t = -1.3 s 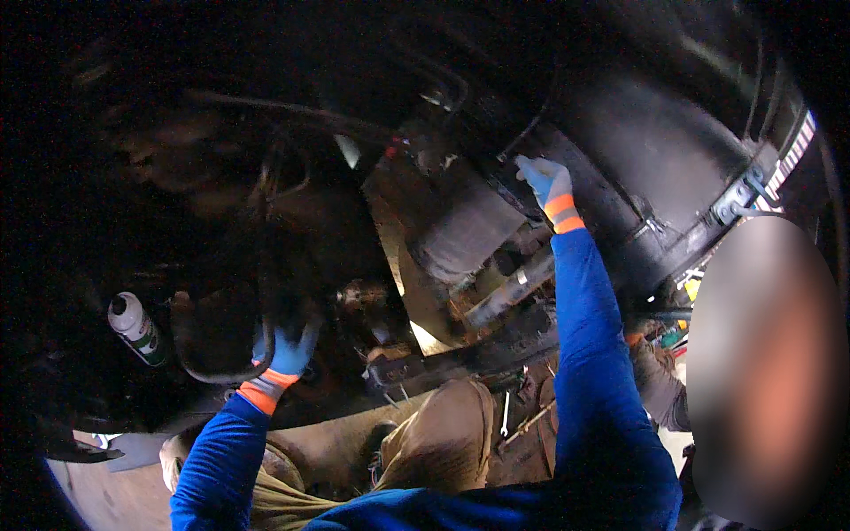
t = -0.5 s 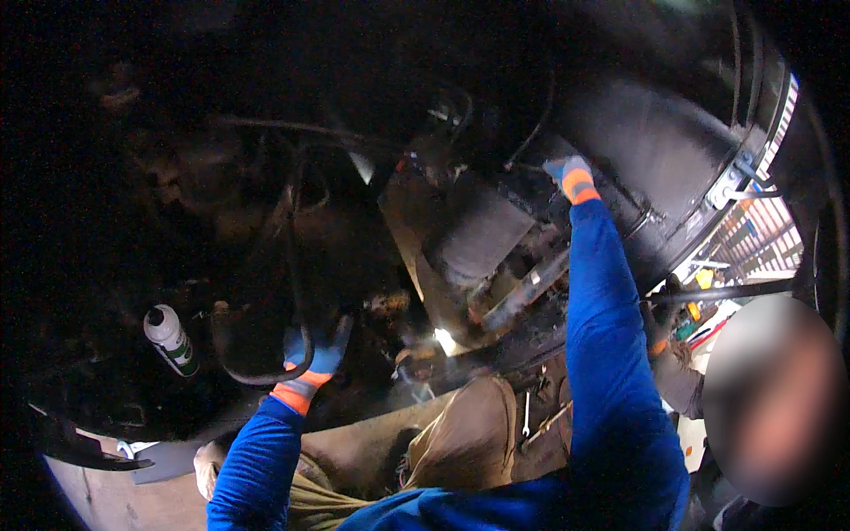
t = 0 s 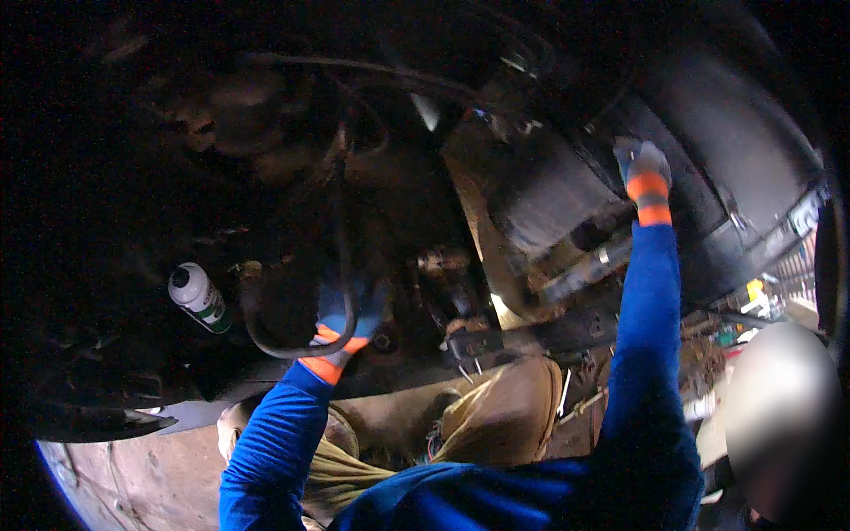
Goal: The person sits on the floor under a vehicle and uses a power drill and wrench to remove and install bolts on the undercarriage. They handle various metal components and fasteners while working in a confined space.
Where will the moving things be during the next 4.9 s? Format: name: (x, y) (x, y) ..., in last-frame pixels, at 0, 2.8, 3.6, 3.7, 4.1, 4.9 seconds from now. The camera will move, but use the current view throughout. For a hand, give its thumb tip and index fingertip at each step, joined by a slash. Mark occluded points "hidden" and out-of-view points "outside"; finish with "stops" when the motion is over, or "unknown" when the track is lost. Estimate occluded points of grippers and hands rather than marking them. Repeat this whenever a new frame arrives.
left hand: (383, 295)/(382, 274) (381, 294)/(377, 269) (403, 302)/(406, 291) (440, 281)/(440, 269) (590, 125)/(582, 111) (575, 135)/(575, 127)
right hand: (625, 154)/(629, 150) (602, 84)/(594, 82) (414, 326)/(411, 318) (405, 316)/(399, 310) (456, 349)/(447, 328) (512, 350)/(509, 335)

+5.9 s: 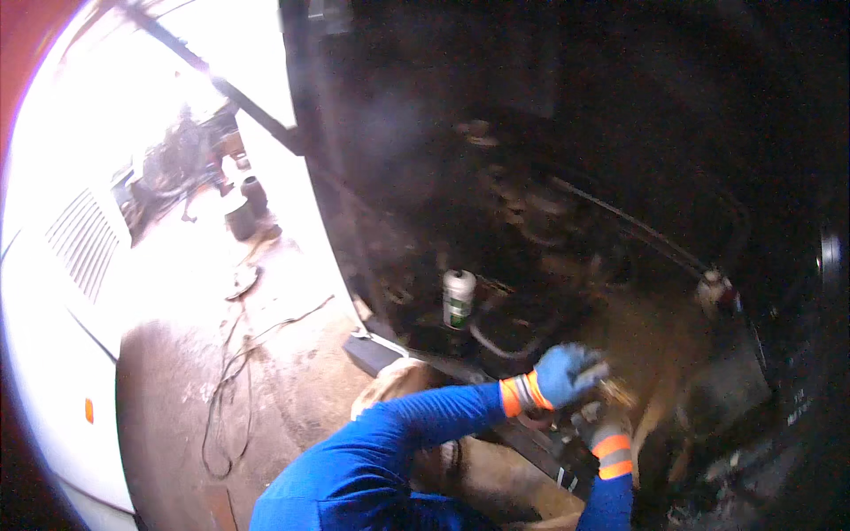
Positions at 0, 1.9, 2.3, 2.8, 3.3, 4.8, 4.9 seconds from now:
steel combination wrench: hidden (765, 277) (766, 272) (766, 269) (777, 307) (568, 399) (568, 399)
left hand: (598, 372)/(600, 359) (539, 391)/(543, 388) (535, 390)/(541, 386) (537, 390)/(542, 387) (544, 397)/(549, 390) (535, 387)/(544, 376) (536, 386)/(545, 376)
right hand: (574, 419)/(587, 403) (764, 248)/(773, 251) (763, 248)/(773, 249) (766, 275)/(777, 271) (771, 312)/(776, 309) (777, 303)/(783, 305) (778, 302)/(781, 302)

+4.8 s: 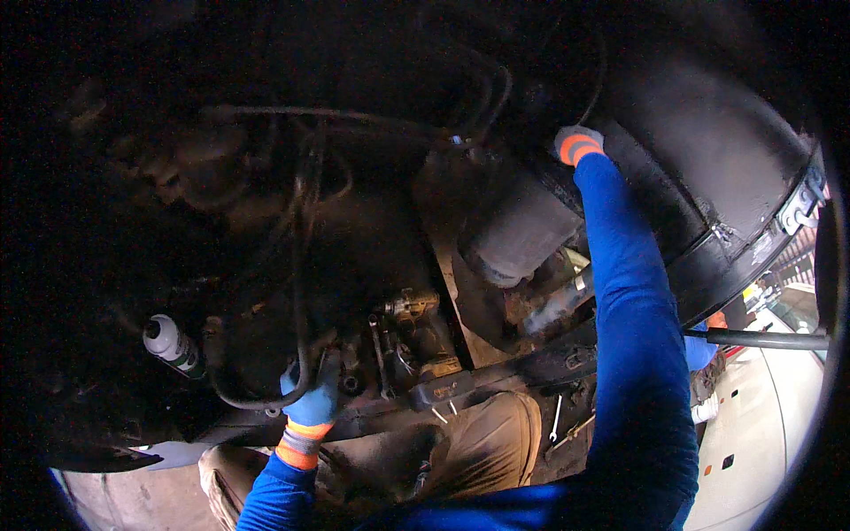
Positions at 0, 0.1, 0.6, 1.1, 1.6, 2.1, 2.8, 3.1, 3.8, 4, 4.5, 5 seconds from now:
small brass fitting: hidden hidden hidden hidden hidden hidden hidden (552, 123) (423, 403) (419, 398) (408, 398) (400, 397)
left hand: (332, 369)/(330, 350) (333, 368)/(332, 351) (328, 361)/(326, 343) (328, 363)/(329, 343) (331, 364)/(326, 341) (327, 360)/(323, 337) (330, 364)/(324, 340) (343, 363)/(337, 343) (420, 426)/(412, 404) (415, 417)/(408, 400) (390, 419)/(388, 399) (384, 409)/(383, 394)
right hand: (553, 141)/(559, 140) (553, 139)/(554, 137) (549, 135)/(555, 134) (548, 142)/(546, 138) (551, 140)/(556, 137) (560, 145)/(563, 144) (555, 152)/(560, 150) (560, 136)/(551, 117) (435, 415)/(445, 398) (433, 408)/(444, 394) (423, 409)/(429, 401) (418, 410)/(424, 400)

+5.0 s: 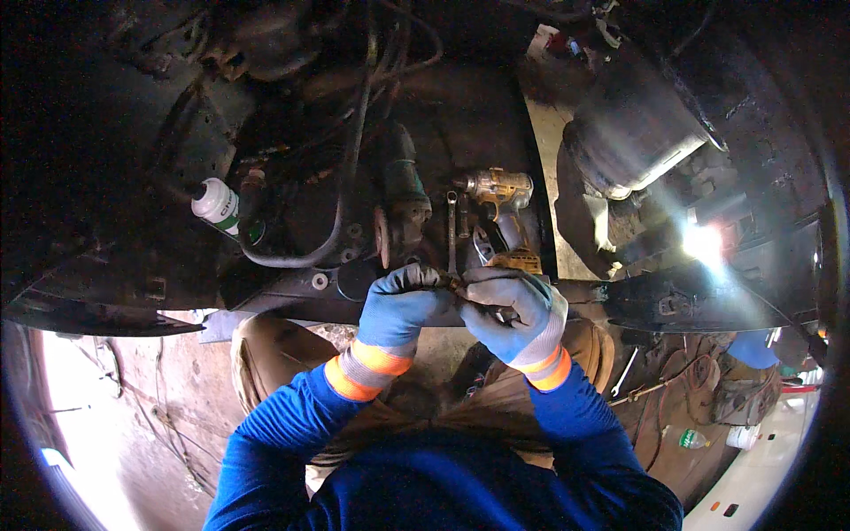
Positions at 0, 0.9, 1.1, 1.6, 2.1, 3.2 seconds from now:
small brass fitting: (456, 284) (471, 291) (468, 295) (480, 320) (483, 298) (466, 316)
left hand: (437, 296)/(440, 279) (437, 300)/(451, 269) (443, 309)/(454, 283) (432, 295)/(429, 277) (453, 306)/(459, 289) (448, 306)/(449, 294)
right hand: (471, 305)/(480, 293) (489, 298)/(492, 282) (487, 301)/(489, 285) (493, 320)/(494, 301) (495, 307)/(499, 279) (485, 312)/(482, 300)

